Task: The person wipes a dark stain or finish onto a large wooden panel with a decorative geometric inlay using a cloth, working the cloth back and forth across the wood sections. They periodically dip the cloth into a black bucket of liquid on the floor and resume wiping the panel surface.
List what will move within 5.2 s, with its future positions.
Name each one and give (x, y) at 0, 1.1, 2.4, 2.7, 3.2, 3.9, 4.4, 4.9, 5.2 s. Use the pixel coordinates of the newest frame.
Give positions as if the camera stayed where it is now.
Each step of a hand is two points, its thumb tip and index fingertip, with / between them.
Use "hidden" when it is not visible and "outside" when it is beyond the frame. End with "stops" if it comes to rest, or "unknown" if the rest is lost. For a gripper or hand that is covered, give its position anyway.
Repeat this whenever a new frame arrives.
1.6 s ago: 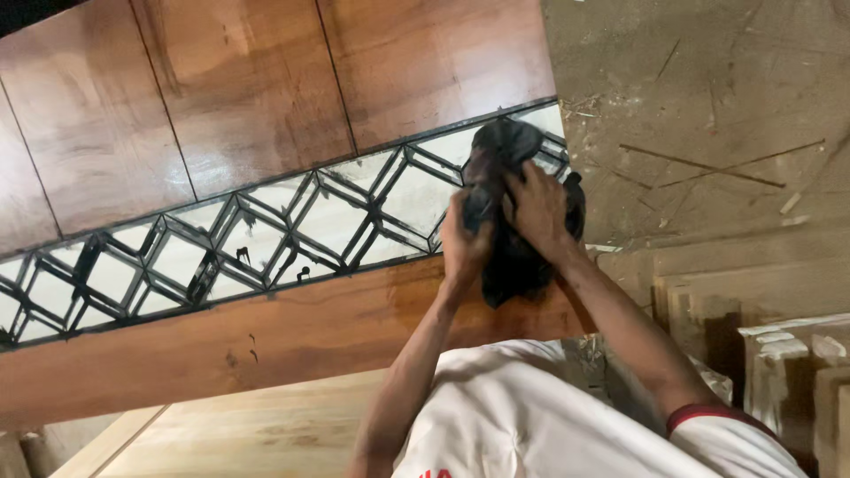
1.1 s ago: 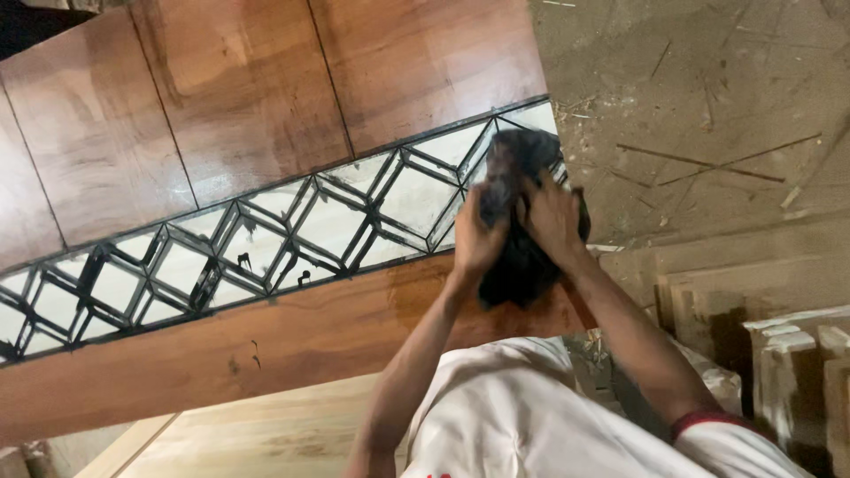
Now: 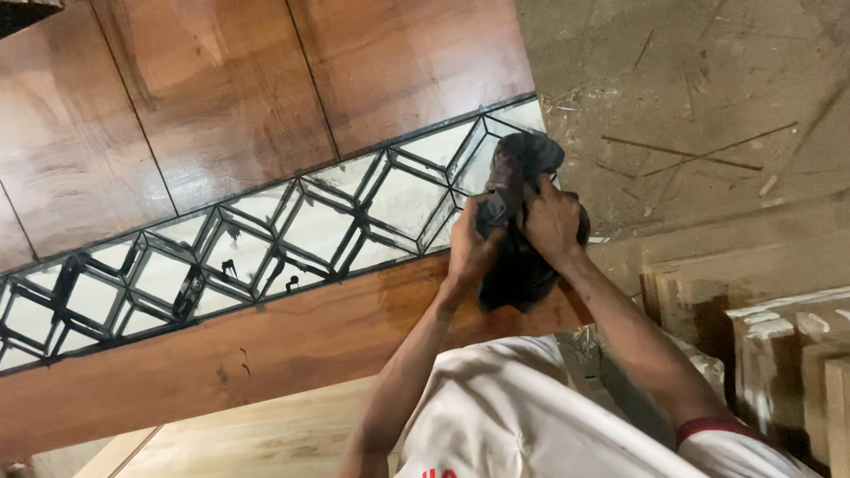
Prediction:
dark stained cloth: (523, 220) (457, 174) (542, 155) (564, 244) (456, 269) (471, 268) (457, 295) (478, 290) (533, 259)
left hand: (500, 218)/(490, 192) (437, 183)/(418, 164) (516, 151)/(495, 128) (543, 248)/(535, 213) (426, 288)/(412, 270) (435, 276)/(424, 243) (433, 304)/(430, 274) (457, 303)/(460, 274) (507, 266)/(505, 228)
right hand: (520, 199)/(522, 180) (457, 148)/(447, 132) (555, 110)/(556, 82) (571, 213)/(562, 178) (448, 245)/(452, 216) (476, 236)/(487, 218) (474, 265)/(465, 236) (482, 252)/(497, 231) (555, 232)/(565, 222)

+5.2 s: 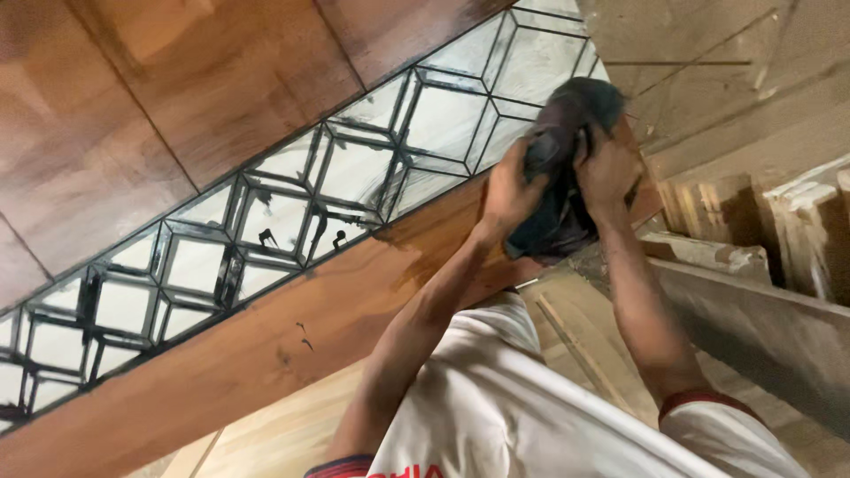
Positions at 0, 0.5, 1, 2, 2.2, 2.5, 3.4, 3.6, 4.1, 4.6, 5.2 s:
dark stained cloth: (564, 167) (517, 160) (458, 143) (450, 123) (401, 156) (440, 121) (572, 179) (592, 103) (401, 131) (453, 145) (471, 166)
left hand: (542, 178)/(532, 138) (501, 198)/(490, 158) (435, 166)/(416, 142) (425, 145)/(400, 119) (395, 183)/(368, 162) (421, 140)/(393, 112) (564, 270)/(598, 245) (539, 220)/(535, 183) (395, 213)/(376, 199) (432, 225)/(414, 203) (442, 242)/(429, 217)
right hand: (581, 136)/(588, 124) (521, 134)/(529, 123) (470, 110)/(451, 83) (446, 91)/(448, 68) (405, 121)/(390, 111) (449, 76)/(452, 73) (587, 174)/(573, 155) (601, 102)/(591, 82) (375, 148)/(382, 112) (435, 150)/(453, 117) (453, 170)/(471, 139)

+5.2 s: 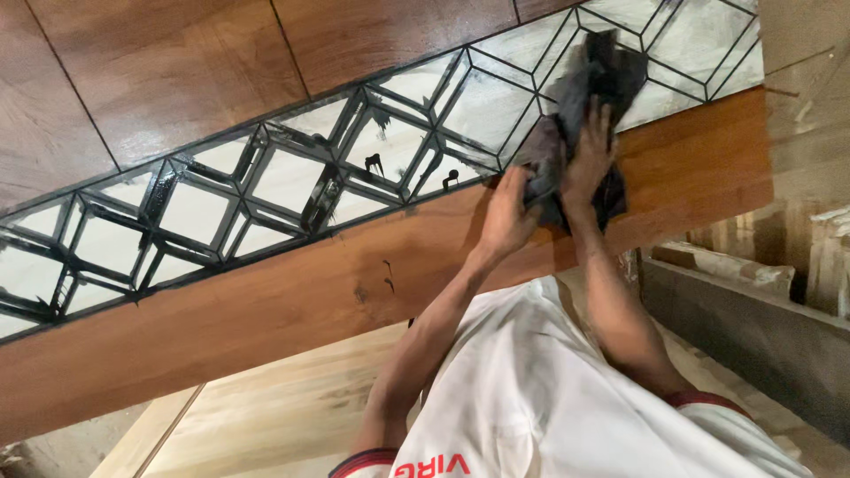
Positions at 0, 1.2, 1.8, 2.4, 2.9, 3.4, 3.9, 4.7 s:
dark stained cloth: (582, 133) (429, 121) (463, 93) (457, 84) (333, 131) (346, 146) (468, 136) (440, 156)
left hand: (535, 206)/(530, 178) (457, 201)/(436, 172) (468, 182)/(454, 161) (427, 167)/(409, 148) (361, 204)/(338, 181) (372, 230)/(350, 207) (444, 222)/(432, 193) (422, 248)/(412, 221)
right hand: (555, 135)/(579, 106) (418, 139)/(405, 102) (452, 109)/(449, 72) (437, 75)/(456, 43) (322, 141)/(313, 105) (323, 159)/(327, 119) (447, 132)/(459, 107) (418, 162)/(426, 139)

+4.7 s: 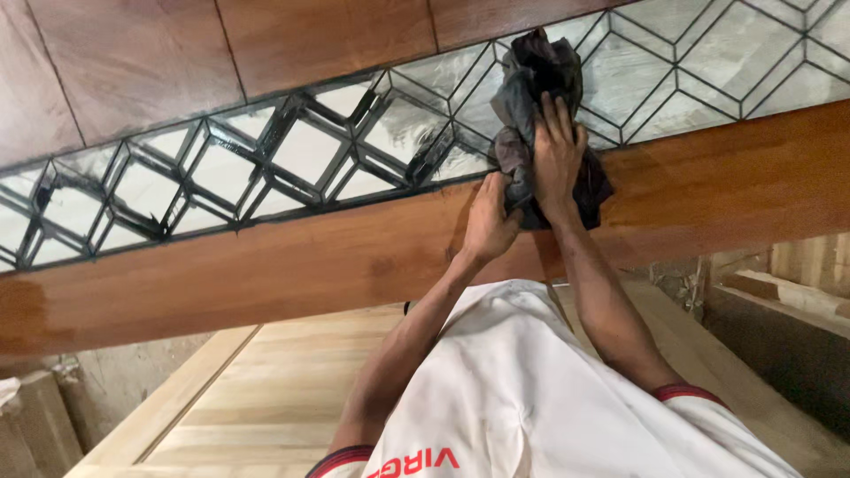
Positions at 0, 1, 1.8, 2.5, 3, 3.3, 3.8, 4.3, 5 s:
dark stained cloth: (545, 130) (630, 146) (521, 198) (481, 187) (502, 142) (427, 145) (331, 127) (380, 131) (354, 201)
left hand: (510, 222)/(506, 193) (568, 208)/(571, 178) (464, 260)/(465, 232) (434, 243)/(429, 211) (450, 203)/(443, 176) (423, 215)/(414, 190) (339, 201)/(324, 183) (372, 194)/(361, 168) (346, 273)/(345, 246)
right hand: (516, 136)/(529, 114) (614, 141)/(645, 111) (504, 194)/(531, 170) (484, 179)/(498, 157) (484, 137)/(507, 114) (424, 151)/(432, 122) (315, 131)/(310, 95) (358, 123)/(363, 89) (352, 209)/(348, 181)

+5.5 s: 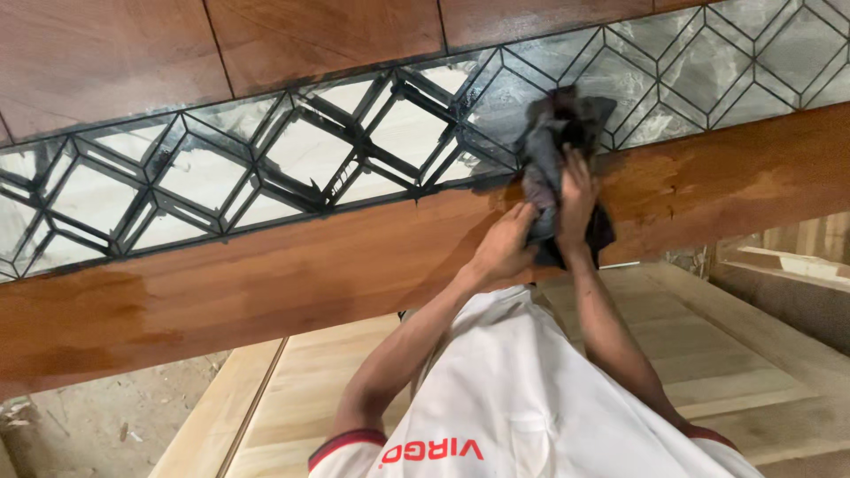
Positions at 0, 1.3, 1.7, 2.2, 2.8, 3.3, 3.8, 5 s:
dark stained cloth: (560, 175) (589, 119) (555, 93) (503, 98) (620, 135) (380, 220) (446, 202) (391, 133)
left hand: (532, 247)/(536, 216) (534, 176)/(532, 146) (541, 164)/(539, 128) (492, 189)/(495, 151) (562, 203)/(565, 172) (389, 291)/(383, 251) (415, 277)/(414, 247) (398, 196)/(393, 170)
right hand: (553, 178)/(564, 152) (561, 117)/(589, 106) (558, 107)/(559, 71) (496, 113)/(490, 89) (595, 136)/(622, 114) (379, 226)/(365, 197) (443, 208)/(446, 183) (401, 128)/(385, 105)

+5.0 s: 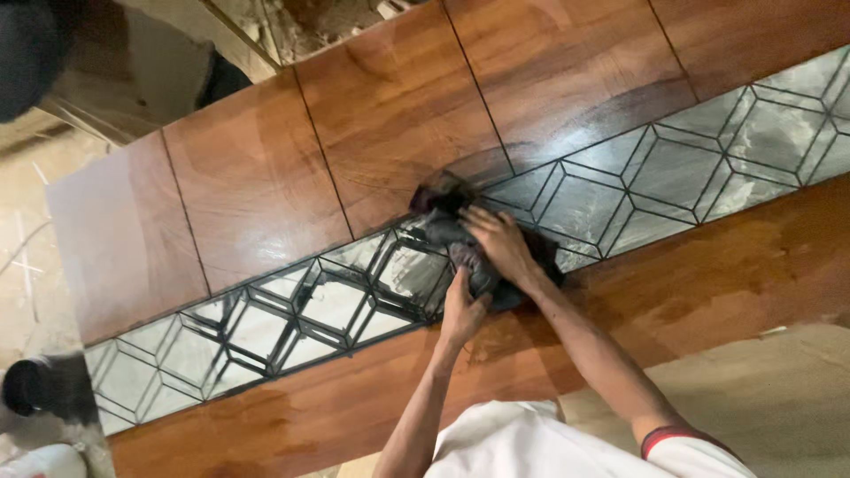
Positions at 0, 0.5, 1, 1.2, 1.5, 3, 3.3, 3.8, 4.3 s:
dark stained cloth: (473, 244) (487, 226) (589, 209) (496, 260) (506, 273) (413, 348) (463, 343) (508, 330) (371, 314)
left hand: (486, 297)/(479, 275) (490, 302)/(477, 268) (557, 272)/(547, 243) (499, 337)/(490, 308) (507, 339)/(501, 313) (421, 413)/(415, 382) (446, 411)/(445, 380) (487, 391)/(486, 362) (389, 384)/(380, 351)
right hand: (481, 239)/(465, 223) (464, 242)/(473, 213) (575, 200)/(588, 177) (480, 271)/(491, 244) (508, 275)/(504, 248) (410, 353)/(402, 332) (448, 347)/(446, 328) (502, 332)/(506, 313) (376, 315)/(369, 302)

